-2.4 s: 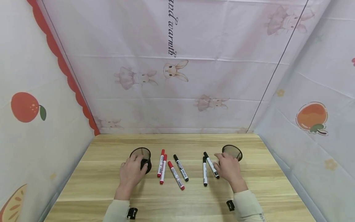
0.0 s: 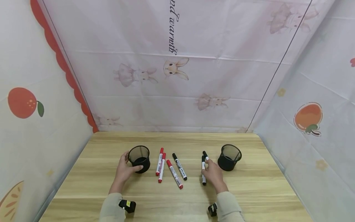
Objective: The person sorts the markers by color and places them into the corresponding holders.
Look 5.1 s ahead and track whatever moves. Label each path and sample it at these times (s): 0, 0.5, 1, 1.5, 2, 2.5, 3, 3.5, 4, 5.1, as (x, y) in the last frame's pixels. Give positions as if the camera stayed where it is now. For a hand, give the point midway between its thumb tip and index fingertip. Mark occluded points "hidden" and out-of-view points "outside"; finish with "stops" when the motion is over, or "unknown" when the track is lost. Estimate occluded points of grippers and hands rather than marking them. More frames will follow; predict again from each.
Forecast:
black-capped white marker: (204, 170) (204, 170) (204, 170) (203, 170) (203, 170) (203, 169) (200, 167) (197, 164) (192, 161) (182, 160)
right hand: (202, 165) (201, 167) (201, 165) (201, 166) (201, 166) (201, 162) (198, 160) (194, 160) (190, 158) (181, 158)

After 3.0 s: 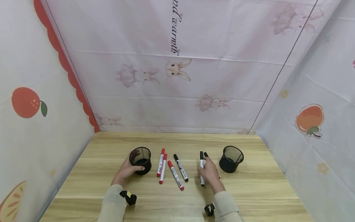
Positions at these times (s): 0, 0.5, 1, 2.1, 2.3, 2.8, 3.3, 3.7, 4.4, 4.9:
black-capped white marker: (202, 168) (198, 166) (194, 163) (184, 161) (182, 160) (175, 159) (167, 159) (161, 157) (154, 157) (148, 159)
right hand: (200, 162) (196, 162) (191, 160) (182, 160) (180, 159) (175, 158) (167, 158) (162, 156) (155, 157) (149, 157)

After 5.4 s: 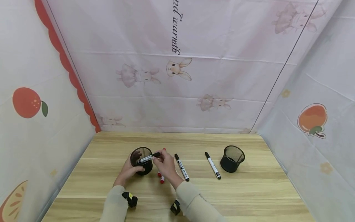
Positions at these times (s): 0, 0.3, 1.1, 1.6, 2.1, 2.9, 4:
right hand: (151, 156) (149, 157) (154, 156) (162, 157) (168, 161) (173, 164) (176, 166)

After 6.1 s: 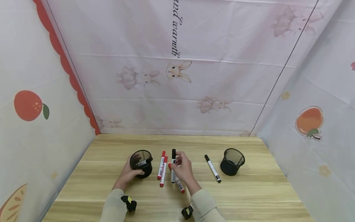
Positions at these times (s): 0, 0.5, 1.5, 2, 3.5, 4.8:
black-capped white marker: (173, 166) (170, 163) (163, 160) (159, 159) (149, 161) (145, 162)
right hand: (171, 159) (168, 157) (162, 157) (162, 156) (153, 159) (148, 162)

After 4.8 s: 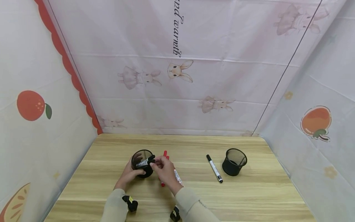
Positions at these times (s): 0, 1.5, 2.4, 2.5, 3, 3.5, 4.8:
right hand: (150, 162) (159, 170) (169, 170) (170, 170) (176, 166) (182, 165) (197, 162)

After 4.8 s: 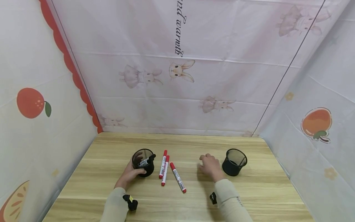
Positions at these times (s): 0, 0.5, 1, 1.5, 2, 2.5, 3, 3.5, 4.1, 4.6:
black-capped white marker: (214, 168) (214, 168) (214, 168) (214, 168) (213, 165) (206, 162) (199, 161) (193, 158) (188, 158) (183, 160)
right hand: (197, 162) (202, 162) (204, 163) (206, 165) (205, 161) (199, 157) (193, 155) (189, 152) (184, 152) (179, 154)

